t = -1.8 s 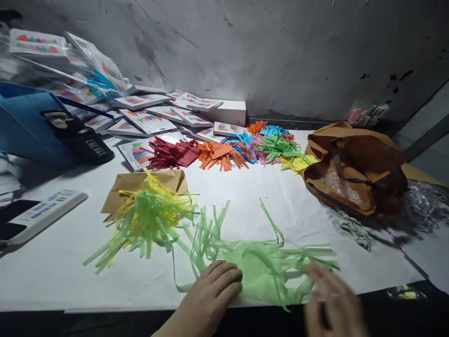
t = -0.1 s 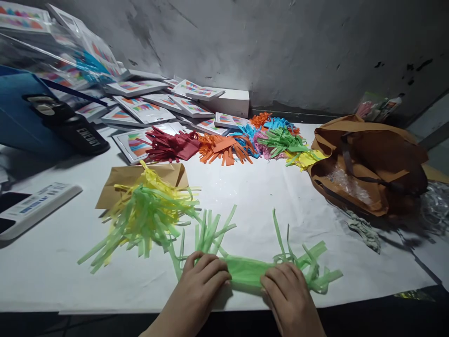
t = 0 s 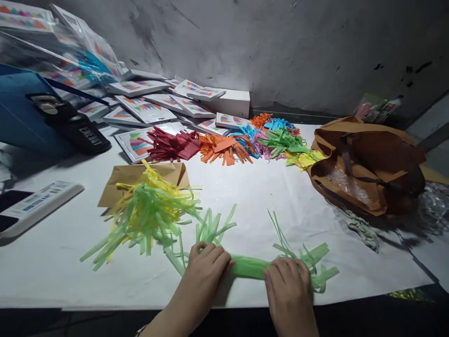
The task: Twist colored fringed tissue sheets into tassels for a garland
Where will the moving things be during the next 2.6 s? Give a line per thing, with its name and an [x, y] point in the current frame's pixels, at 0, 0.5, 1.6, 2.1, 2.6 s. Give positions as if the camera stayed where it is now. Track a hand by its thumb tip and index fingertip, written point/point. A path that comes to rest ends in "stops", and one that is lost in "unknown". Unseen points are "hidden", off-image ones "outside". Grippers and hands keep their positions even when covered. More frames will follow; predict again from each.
green fringed tissue sheet: [248, 268] [246, 264] [243, 278] [241, 283] [244, 279]
left hand: [227, 256]/[228, 269] [230, 253]/[236, 257] [231, 266]/[235, 276] [228, 280]/[236, 289] [228, 271]/[231, 280]
right hand: [270, 271]/[265, 279] [260, 270]/[250, 275] [264, 276]/[252, 274] [252, 283]/[242, 285] [261, 271]/[256, 281]

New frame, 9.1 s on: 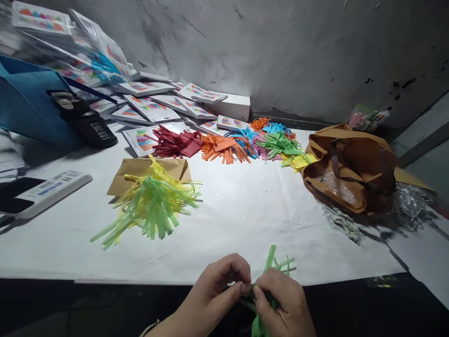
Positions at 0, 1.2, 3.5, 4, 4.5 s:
green fringed tissue sheet: [265, 298] [259, 295] [174, 215] [137, 180] [137, 180]
left hand: [250, 281]/[248, 289] [249, 278]/[243, 281] [132, 170]/[142, 169] [226, 230]/[241, 220] [275, 221]/[277, 219]
right hand: [258, 287]/[256, 302] [250, 294]/[251, 281] unknown

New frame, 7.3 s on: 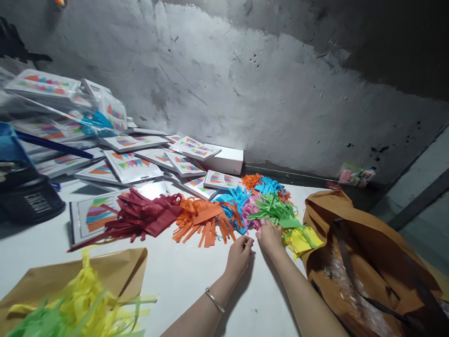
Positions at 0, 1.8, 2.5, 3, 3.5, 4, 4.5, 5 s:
pink fringed tissue sheet: [258, 223] [297, 224] [312, 273] outside outside outside outside outside
stack of pink fringed tissue sheets: [251, 212] [253, 196] [263, 205] stops
left hand: [254, 239]/[253, 243] [248, 179]/[246, 178] [309, 266]/[313, 249] outside/[278, 309] outside unknown
right hand: [257, 233]/[261, 229] [324, 221]/[328, 220] [322, 269]/[323, 248] outside outside outside outside outside

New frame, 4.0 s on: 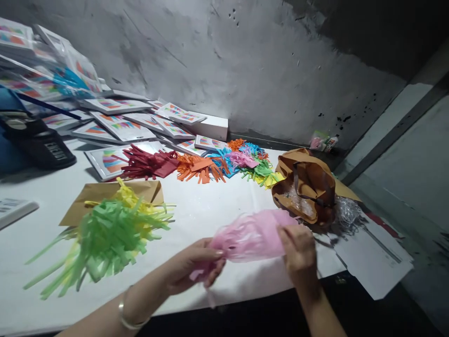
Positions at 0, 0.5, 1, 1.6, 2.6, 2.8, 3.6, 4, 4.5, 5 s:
pink fringed tissue sheet: [258, 235] [216, 255] [219, 254] [222, 251] [217, 255] [218, 257] [215, 256] [214, 259] stops
left hand: [225, 255]/[220, 262] [197, 280]/[212, 265] [204, 273]/[214, 275] [203, 244]/[206, 251] [206, 264]/[208, 265] [205, 253]/[203, 260] [210, 257]/[212, 259] [201, 258]/[204, 264] [200, 254]/[200, 261] [204, 256]/[207, 259]
right hand: [284, 240]/[272, 225] [232, 272]/[221, 257] [235, 270]/[223, 263] [235, 239]/[234, 246] [228, 260]/[223, 264] [231, 249]/[230, 259] [220, 256]/[214, 259] [229, 256]/[225, 260] [228, 247]/[228, 255] [218, 257]/[215, 264]

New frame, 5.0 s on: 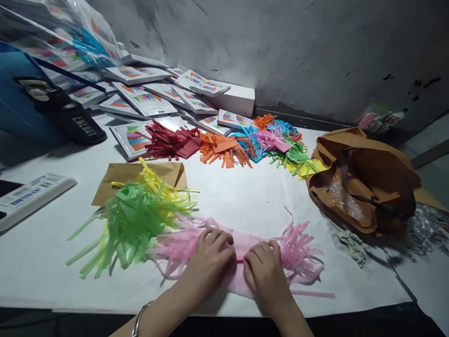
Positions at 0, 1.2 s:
left hand: [230, 254]/[234, 258] [243, 255]/[240, 260]

